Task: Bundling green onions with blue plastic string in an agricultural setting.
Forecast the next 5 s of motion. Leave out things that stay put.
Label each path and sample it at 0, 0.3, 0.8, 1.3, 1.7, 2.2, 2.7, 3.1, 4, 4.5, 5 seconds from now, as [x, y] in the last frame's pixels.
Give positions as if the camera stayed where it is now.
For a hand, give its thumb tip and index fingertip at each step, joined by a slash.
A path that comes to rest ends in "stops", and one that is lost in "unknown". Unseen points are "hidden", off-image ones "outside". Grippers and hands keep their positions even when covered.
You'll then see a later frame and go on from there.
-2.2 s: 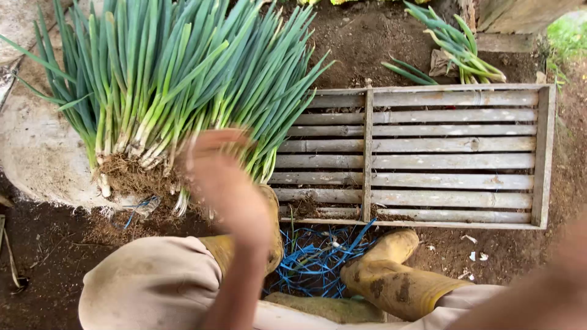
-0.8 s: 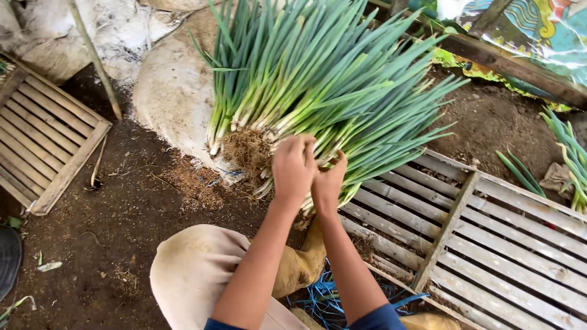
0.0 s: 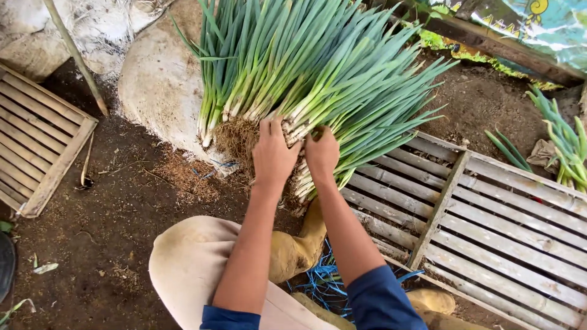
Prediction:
bunch of green onions: [338, 92] [346, 80] [420, 91] [454, 190] [482, 191] [449, 196] [447, 201] [444, 199] [450, 202] stops
blue plastic string: hidden hidden hidden hidden hidden hidden [406, 269] [382, 273] [405, 260] [404, 255] [407, 240]
left hand: [301, 143]/[282, 120] [304, 145]/[282, 125] [364, 170]/[343, 150] [421, 258]/[401, 232] [440, 268]/[405, 234] [401, 258]/[378, 231] [388, 254]/[378, 233] [379, 252]/[377, 244] [390, 245]/[392, 253] [375, 218]/[377, 227] [405, 207]/[402, 213]
right hand: [306, 135]/[313, 132] [318, 129]/[320, 127] [406, 134]/[407, 130] [446, 223]/[442, 227] [465, 212]/[473, 214] [437, 234]/[451, 230] [390, 265]/[388, 267] [389, 266]/[389, 265] [431, 270]/[427, 270] [441, 274]/[436, 274] [408, 255]/[407, 256]

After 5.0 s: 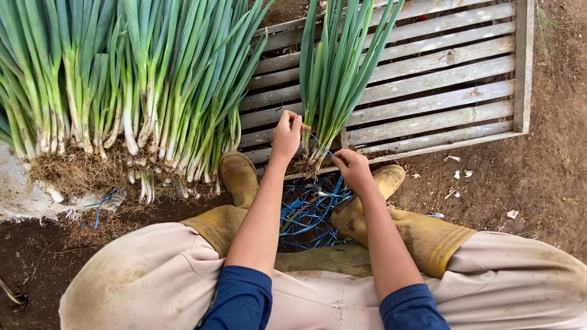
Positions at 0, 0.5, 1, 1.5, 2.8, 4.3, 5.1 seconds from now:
bunch of green onions: [334, 81] [334, 81] [334, 81] [334, 88] [332, 93] stops
blue plastic string: [321, 145] [325, 119] [321, 127] [321, 137] [331, 142] [324, 141] [329, 141]
left hand: [298, 116]/[300, 123] [307, 127]/[306, 133] [311, 127]/[305, 127] [309, 136]/[310, 138] [324, 140]/[324, 143] [307, 143]/[308, 146] [322, 148]/[320, 143]
right hand: [332, 156]/[332, 157] [331, 142]/[327, 146] [333, 142]/[329, 146] [331, 150]/[328, 153] [336, 147]/[334, 148] [340, 145]/[334, 146] [333, 143]/[331, 142]

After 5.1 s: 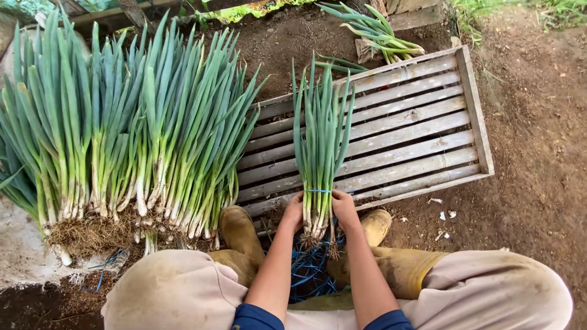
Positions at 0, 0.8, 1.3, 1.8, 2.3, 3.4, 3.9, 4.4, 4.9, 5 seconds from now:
bunch of green onions: [319, 151] [311, 151] [297, 146] [290, 151] [290, 153] stops
blue plastic string: [318, 191] [314, 190] [310, 195] [310, 201] [302, 209] [300, 201] [305, 200] [304, 207] [307, 201] [308, 198]
left hand: [313, 197]/[311, 193] [316, 197]/[315, 196] [306, 196]/[311, 189] [298, 201]/[305, 197] [272, 209]/[265, 201] [272, 189]/[271, 190] [291, 195]/[291, 196] [284, 203]/[286, 205] [305, 196]/[305, 198] [304, 195]/[304, 196]
right hand: [321, 193]/[320, 192] [317, 196]/[315, 199] [310, 197]/[308, 196] [321, 199]/[318, 195] [322, 202]/[322, 198] [321, 197]/[319, 198] [317, 196]/[314, 196] [322, 194]/[320, 195] [309, 202]/[307, 203] [310, 201]/[308, 202]

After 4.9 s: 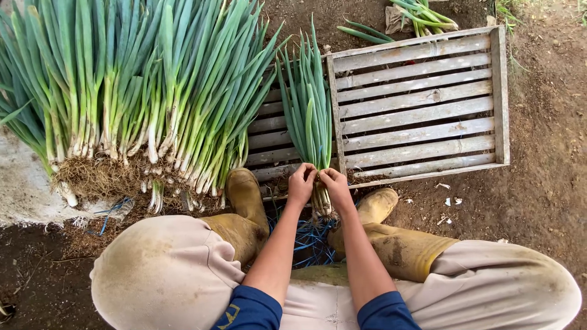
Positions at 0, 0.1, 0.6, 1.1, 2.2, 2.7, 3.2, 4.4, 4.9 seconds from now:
left hand: [315, 168]/[315, 170] [315, 167]/[314, 168] [318, 171]/[317, 171] [321, 174]/[320, 174] [321, 179]/[321, 177] [316, 174]/[320, 176] [317, 181]/[321, 182] [310, 173]/[312, 173] [317, 181]/[323, 182]
right hand: [319, 173]/[317, 175] [320, 173]/[319, 174] [333, 174]/[326, 168] [329, 174]/[331, 168] [326, 174]/[325, 171] [324, 184]/[326, 184] [324, 182]/[325, 182] [312, 191]/[312, 188] [324, 183]/[327, 186]

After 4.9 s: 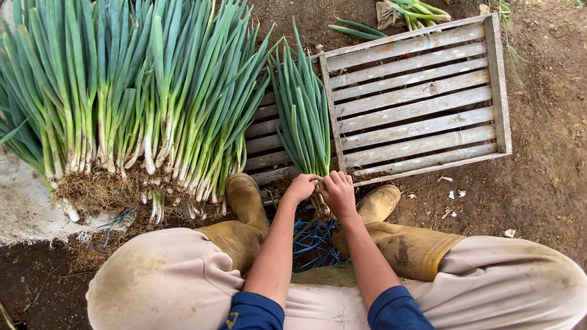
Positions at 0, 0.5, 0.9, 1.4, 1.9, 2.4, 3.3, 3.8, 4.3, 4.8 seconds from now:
left hand: [316, 181]/[322, 182] [299, 183]/[303, 185] [298, 182]/[303, 184] [285, 188]/[290, 187] [302, 174]/[307, 180] [304, 181]/[306, 178] [317, 187]/[311, 197] [318, 188]/[311, 199] [322, 186]/[312, 196] [321, 186]/[316, 196]
right hand: [323, 183]/[326, 185] [340, 179]/[340, 180] [345, 174]/[346, 174] [348, 171]/[345, 172] [340, 163]/[342, 163] [336, 166]/[336, 166] [334, 170]/[333, 172] [339, 168]/[338, 171] [341, 168]/[341, 170] [332, 176]/[330, 169]

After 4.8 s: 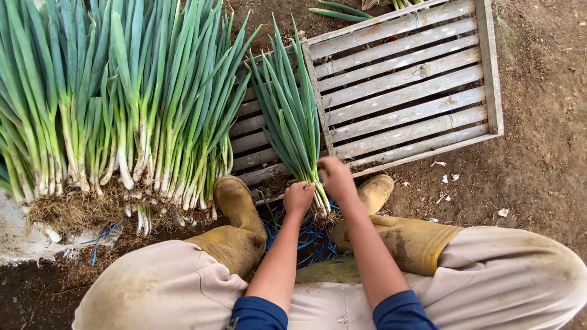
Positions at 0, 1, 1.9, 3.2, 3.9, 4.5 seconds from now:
left hand: [311, 185]/[306, 197] [310, 186]/[305, 198] [303, 175]/[302, 185] [312, 187]/[315, 183] stops
right hand: [322, 172]/[319, 165] [315, 184]/[313, 181] [313, 185]/[309, 180] [319, 181]/[316, 181] [319, 187]/[317, 185] [315, 185]/[316, 188]

